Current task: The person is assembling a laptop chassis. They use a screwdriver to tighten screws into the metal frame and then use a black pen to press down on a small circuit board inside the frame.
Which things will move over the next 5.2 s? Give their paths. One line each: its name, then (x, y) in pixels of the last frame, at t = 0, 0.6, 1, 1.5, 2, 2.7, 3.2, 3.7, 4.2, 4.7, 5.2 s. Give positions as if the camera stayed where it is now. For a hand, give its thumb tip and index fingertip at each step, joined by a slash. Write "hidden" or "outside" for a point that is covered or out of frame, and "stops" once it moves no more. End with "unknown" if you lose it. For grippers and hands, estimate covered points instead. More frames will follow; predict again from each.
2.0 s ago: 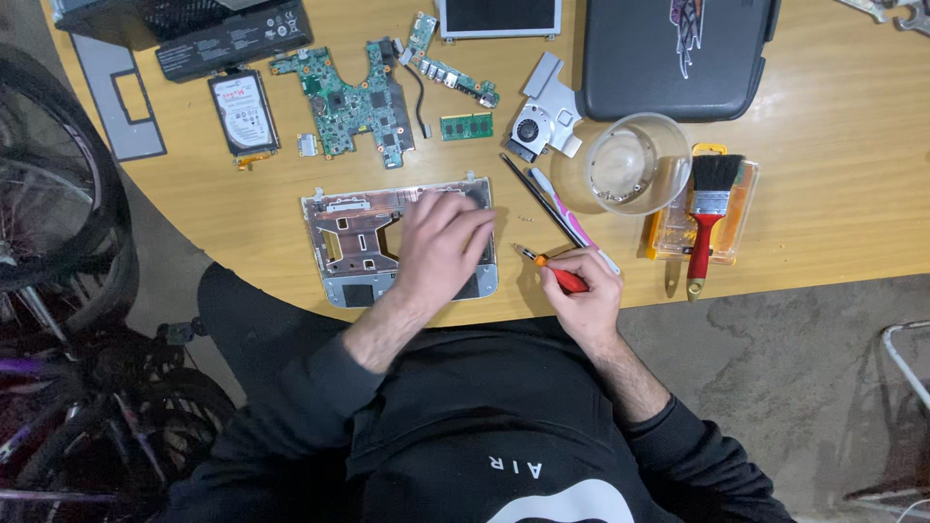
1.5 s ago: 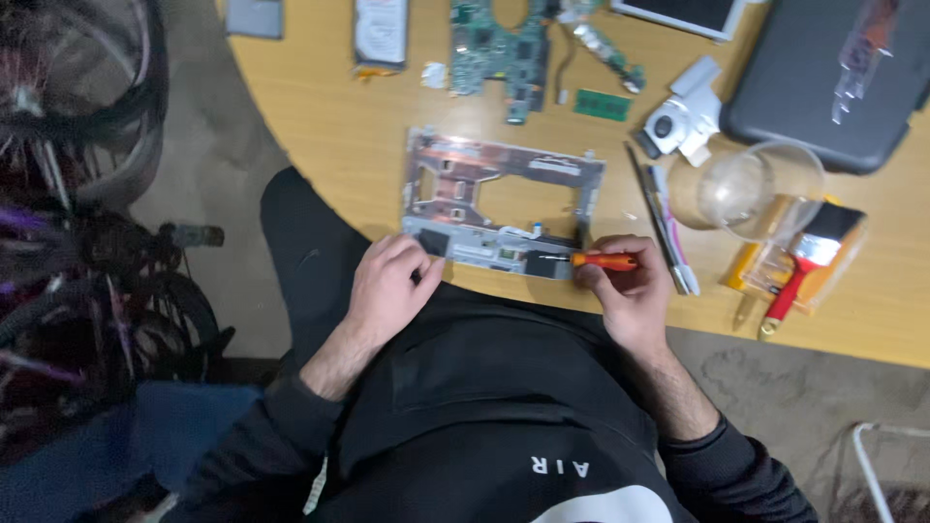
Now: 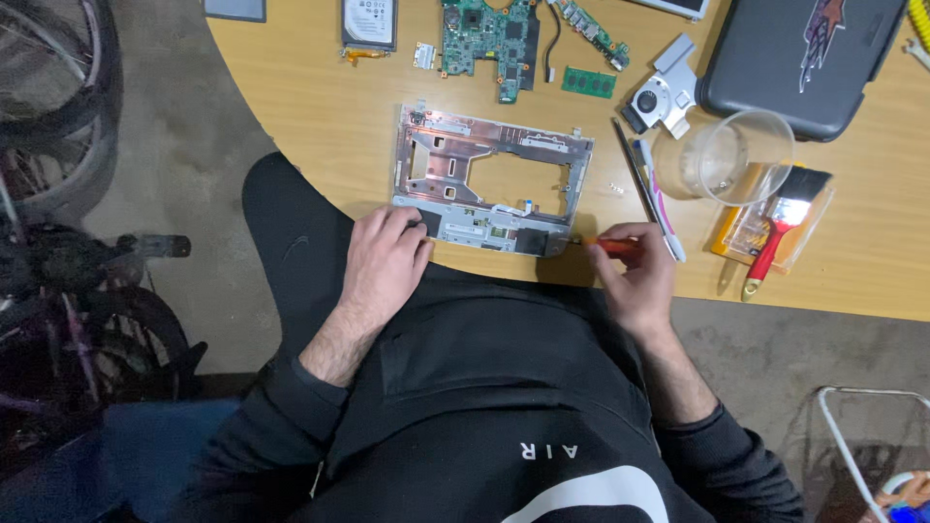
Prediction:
orange-red screwdriver: (607, 245) (542, 254) (539, 257) (528, 245) hidden hidden hidden hidden (544, 250) (591, 257) (633, 246)
left hand: (430, 240)/(426, 230) (500, 252)/(496, 243) (502, 251)/(492, 242) (503, 247)/(494, 238) (504, 247)/(494, 235) (506, 242)/(493, 238) (504, 243)/(493, 239) (505, 241)/(493, 239) (503, 242)/(492, 240) (517, 238)/(516, 233) (586, 219)/(585, 215)
right hand: (590, 245)/(614, 234) (534, 255)/(537, 255) (534, 258)/(532, 259) (522, 257)/(523, 237) (521, 242)/(523, 227) (516, 246)/(511, 225) (519, 261)/(505, 227) (520, 255)/(510, 235) (538, 259)/(531, 241) (574, 261)/(585, 243) (620, 236)/(621, 224)

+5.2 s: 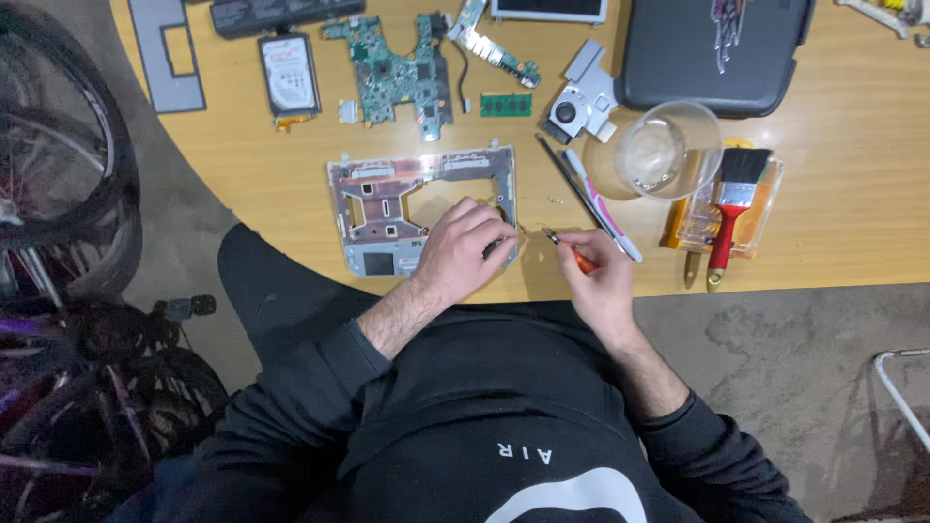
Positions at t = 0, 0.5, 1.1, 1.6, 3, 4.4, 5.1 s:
orange-red screwdriver: (575, 254) (556, 230) (555, 233) (556, 229) (557, 237) (564, 242) (565, 242)
left hand: (515, 238)/(513, 235) (527, 203)/(527, 193) (532, 202)/(534, 196) (535, 201)/(538, 193) (537, 202)/(540, 202) (544, 192)/(542, 194) (549, 192)/(545, 194)
right hand: (561, 247)/(560, 235) (548, 227)/(555, 224) (550, 230)/(556, 228) (549, 227)/(556, 223) (548, 230)/(556, 232) (556, 235)/(558, 233) (556, 237)/(560, 235)

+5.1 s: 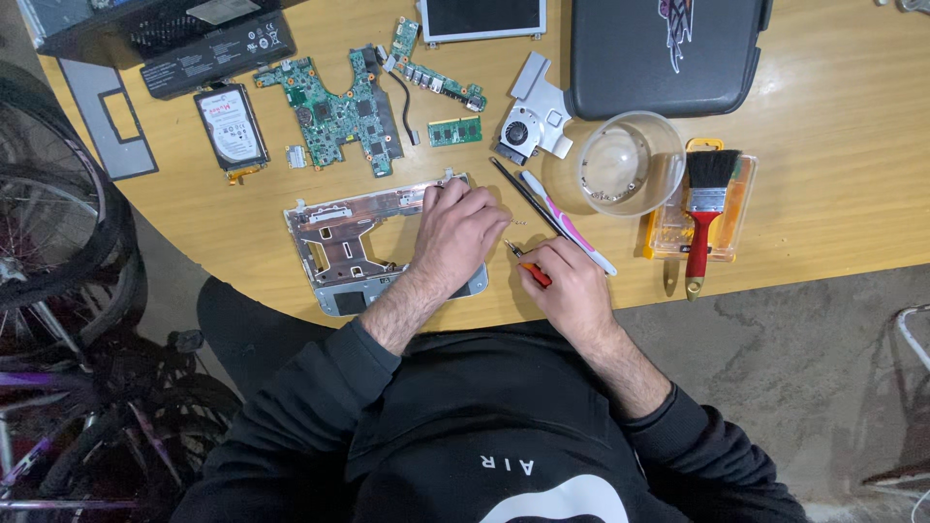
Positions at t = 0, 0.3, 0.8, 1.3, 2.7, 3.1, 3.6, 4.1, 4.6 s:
orange-red screwdriver: (532, 269) (530, 270) (502, 280) (400, 310) (358, 319) hidden hidden hidden hidden
metal laptop chassis frame: (387, 245) (387, 245) (387, 245) (399, 238) stops
left hand: (509, 221)/(505, 224) (514, 221)/(509, 223) (347, 259)/(346, 265) (346, 324)/(340, 319) (362, 318)/(355, 309) (361, 316)/(357, 309) (364, 314)/(357, 311) (360, 315)/(355, 315) (361, 316)/(350, 317)
right hand: (523, 264)/(525, 264) (521, 268)/(526, 265) (502, 278)/(497, 274) (393, 321)/(386, 313) (361, 328)/(348, 308) (331, 340)/(331, 328) (346, 325)/(346, 315) (343, 335)/(336, 318) (343, 336)/(341, 323)

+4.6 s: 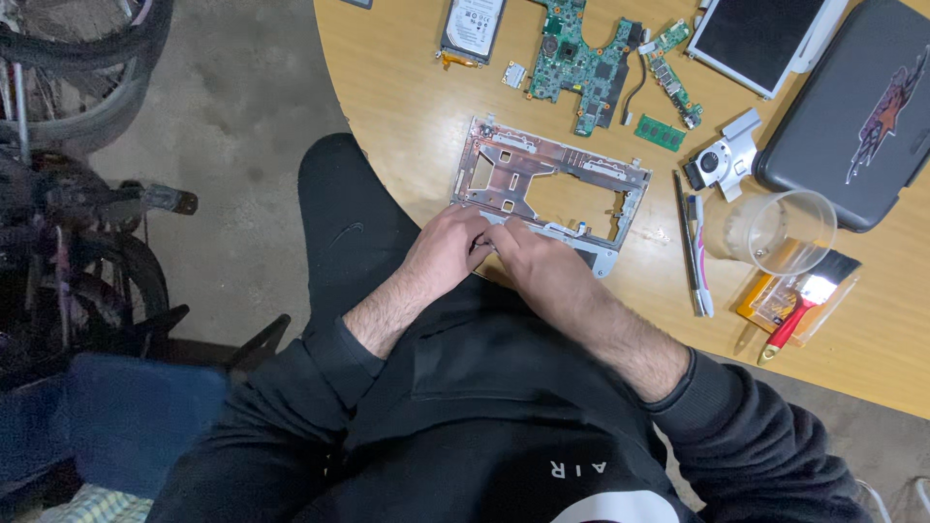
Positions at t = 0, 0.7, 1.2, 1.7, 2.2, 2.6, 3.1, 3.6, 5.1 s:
orange-red screwdriver: hidden hidden (529, 258) (602, 278) (671, 285) (670, 280) (673, 286) stops
metal laptop chassis frame: (548, 198) (550, 196) (551, 197) (541, 200) (528, 195) stops
left hand: (487, 248)/(482, 244) (488, 249)/(484, 242) (485, 252)/(490, 242) (513, 251)/(513, 248) (663, 252)/(672, 239) (664, 248)/(675, 239) (659, 235)/(668, 234) (679, 221)/(673, 226) (677, 235)/(675, 229)
right hand: (499, 255)/(499, 242) (505, 251)/(502, 242) (522, 265)/(520, 250) (590, 275)/(591, 265) (671, 280)/(662, 276) stops

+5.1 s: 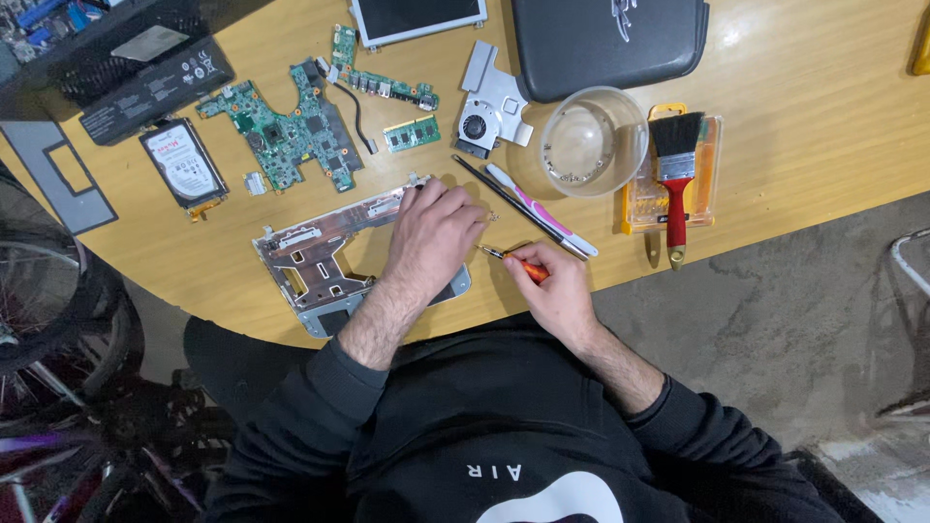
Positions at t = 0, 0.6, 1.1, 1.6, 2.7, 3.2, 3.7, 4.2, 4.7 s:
orange-red screwdriver: (523, 267) (522, 267) (522, 267) (524, 268) (524, 267) (524, 268) (523, 268) (516, 268) (430, 325)
left hand: (486, 222)/(479, 218) (491, 215)/(492, 212) (490, 212)/(487, 214) (491, 219)/(480, 221) (474, 212)/(468, 218) (469, 219)/(465, 223) (483, 220)/(479, 223) (328, 285)/(324, 309) (354, 338)/(343, 327)
right hand: (508, 260)/(510, 257) (507, 261)/(510, 257) (507, 262)/(510, 258) (506, 263)/(510, 257) (511, 261)/(511, 254) (511, 262)/(511, 256) (510, 262)/(510, 256) (508, 268)/(510, 261) (418, 331)/(416, 318)

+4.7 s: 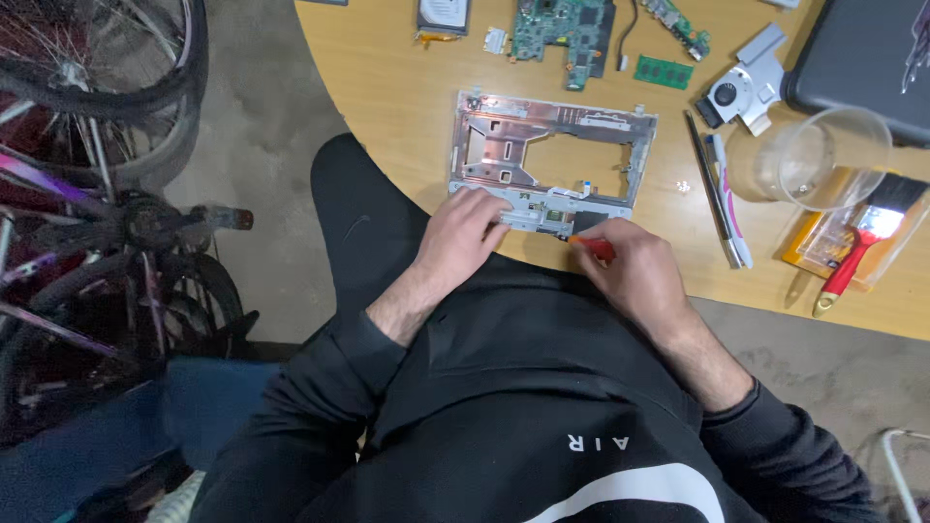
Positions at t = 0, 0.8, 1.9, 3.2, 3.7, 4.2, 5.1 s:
left hand: (504, 226)/(507, 209) (516, 223)/(517, 215) (526, 219)/(522, 212) stops
right hand: (577, 247)/(581, 234) (571, 247)/(580, 239) (563, 221)/(564, 215) (559, 234)/(558, 212) (558, 221)/(568, 216) (562, 230)/(556, 222) (591, 236)/(593, 229)

